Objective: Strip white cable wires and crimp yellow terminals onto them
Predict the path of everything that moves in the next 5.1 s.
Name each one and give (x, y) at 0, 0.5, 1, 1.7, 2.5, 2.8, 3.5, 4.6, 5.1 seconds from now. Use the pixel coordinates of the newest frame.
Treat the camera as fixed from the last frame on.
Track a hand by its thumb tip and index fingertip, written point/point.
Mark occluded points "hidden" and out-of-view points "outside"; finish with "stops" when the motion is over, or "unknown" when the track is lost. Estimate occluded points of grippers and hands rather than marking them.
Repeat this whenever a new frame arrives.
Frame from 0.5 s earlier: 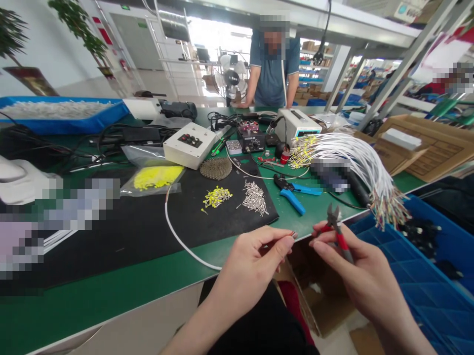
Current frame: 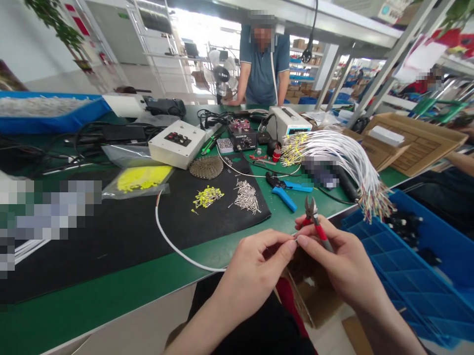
white multi-core cable: (171, 246) (177, 245) (178, 246) (179, 247) (186, 246) (188, 246) (193, 244) (147, 206) (100, 239)
red-handled wire cutters: (315, 222) (318, 225) (317, 250) (315, 257) (319, 259) (320, 260) (323, 264) (328, 224) (281, 177)
left hand: (298, 242)/(307, 243) (302, 242)/(307, 259) (298, 239)/(302, 254) (299, 242)/(304, 260) (302, 240)/(308, 259) (306, 243)/(309, 261) (311, 247)/(312, 265) (115, 237)/(131, 228) unknown
right hand: (299, 239)/(298, 241) (304, 237)/(303, 243) (315, 259)/(312, 242) (313, 268)/(304, 252) (319, 265)/(308, 257) (319, 265)/(311, 263) (322, 268)/(316, 273) (321, 230)/(328, 216) (283, 180)/(289, 176)

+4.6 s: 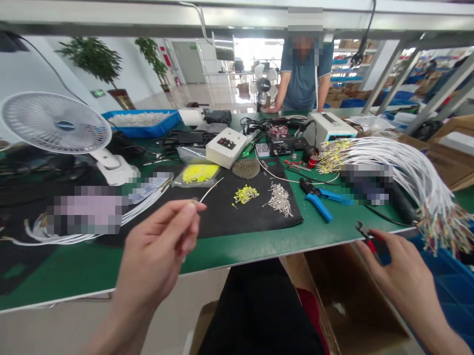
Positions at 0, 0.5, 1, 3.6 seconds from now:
white multi-core cable: (207, 193) (177, 213) (148, 232) (145, 241)
red-handled wire cutters: (370, 240) (316, 183) (310, 182) (310, 182)
right hand: (360, 246)/(370, 232) (318, 186)/(325, 183) (307, 206)/(322, 193) unknown

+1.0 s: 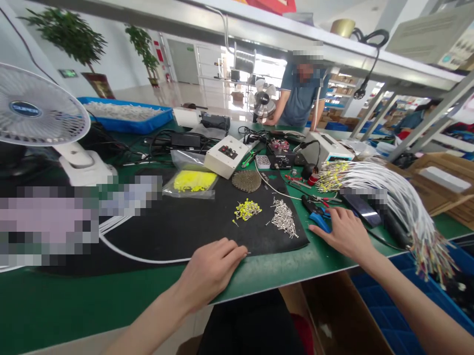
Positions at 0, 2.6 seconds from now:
white multi-core cable: (137, 258) (129, 268)
left hand: (241, 257)/(248, 255) (205, 239)/(211, 238)

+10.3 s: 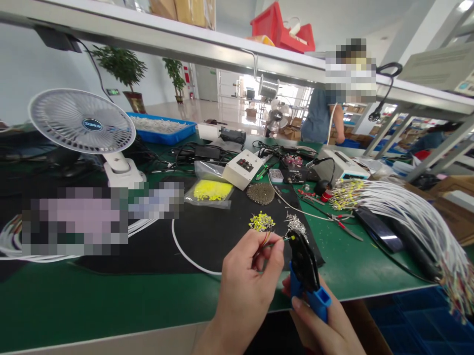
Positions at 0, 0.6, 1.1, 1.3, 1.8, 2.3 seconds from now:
white multi-core cable: (185, 256) (186, 256) (187, 255) (189, 257) (190, 252) (190, 248)
blue-handled crimping tool: (306, 276) (305, 277) (302, 282) (298, 286) (294, 292) (292, 296)
yellow crimp terminal: (293, 238) (291, 239) (285, 245) (283, 247) (281, 251) (278, 256)
left hand: (280, 244)/(280, 251) (279, 247)/(280, 255) (278, 248)/(279, 258) (274, 253)/(274, 263) (273, 257)/(270, 271) (271, 261)/(270, 270)
right hand: (297, 295)/(291, 273) (297, 296)/(292, 274) (295, 296)/(294, 266) (297, 304)/(294, 265) (298, 318)/(294, 270) (304, 330)/(291, 273)

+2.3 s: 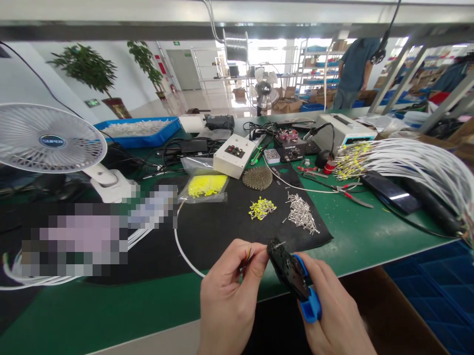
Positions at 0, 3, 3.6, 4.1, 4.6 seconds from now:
white multi-core cable: (182, 252) (193, 277) stops
blue-handled crimping tool: (298, 280) (370, 275) (372, 280) (355, 266) (362, 266)
yellow crimp terminal: (277, 245) (285, 239) stops
yellow crimp terminal: hidden hidden hidden (305, 275) (316, 297)
left hand: (265, 255)/(267, 263) (264, 218)/(262, 221) (260, 226)/(264, 218) (296, 276)/(294, 275) (300, 305)/(313, 306)
right hand: (315, 310)/(294, 259) (367, 286)/(348, 271) (375, 288)/(342, 275) (336, 294)/(322, 255) (325, 301)/(335, 243)

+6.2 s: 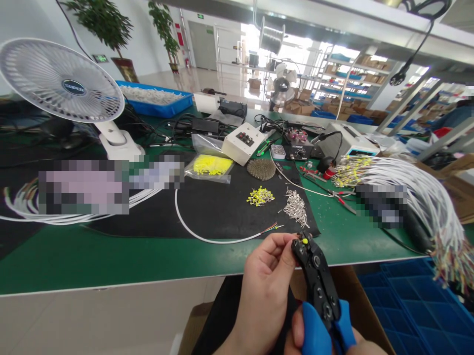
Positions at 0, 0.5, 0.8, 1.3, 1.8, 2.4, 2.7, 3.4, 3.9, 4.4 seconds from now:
white multi-core cable: (202, 239) (202, 239) (202, 239) (202, 239) (199, 234) (201, 230) (203, 228) (193, 225) (192, 224) (191, 217)
blue-handled crimping tool: hidden hidden hidden (315, 271) (327, 252) (321, 230) (310, 213) (307, 208) (305, 214) (310, 225)
yellow crimp terminal: (278, 227) (278, 227) (278, 227) (278, 227) (278, 227) (280, 217) (284, 223) (284, 218) (274, 204) (276, 195)
yellow crimp terminal: (305, 241) (308, 243) (304, 248) (294, 240) (311, 219) (310, 197) (302, 180) (300, 175) (297, 181) (297, 190)
left hand: (296, 243)/(299, 239) (298, 244)/(302, 241) (298, 245)/(299, 244) (270, 239)/(269, 237) (262, 230)/(264, 229) (267, 222)/(269, 224) (271, 227)/(273, 230) (275, 230)/(283, 230) (270, 215)/(274, 211) (275, 210)/(281, 205)

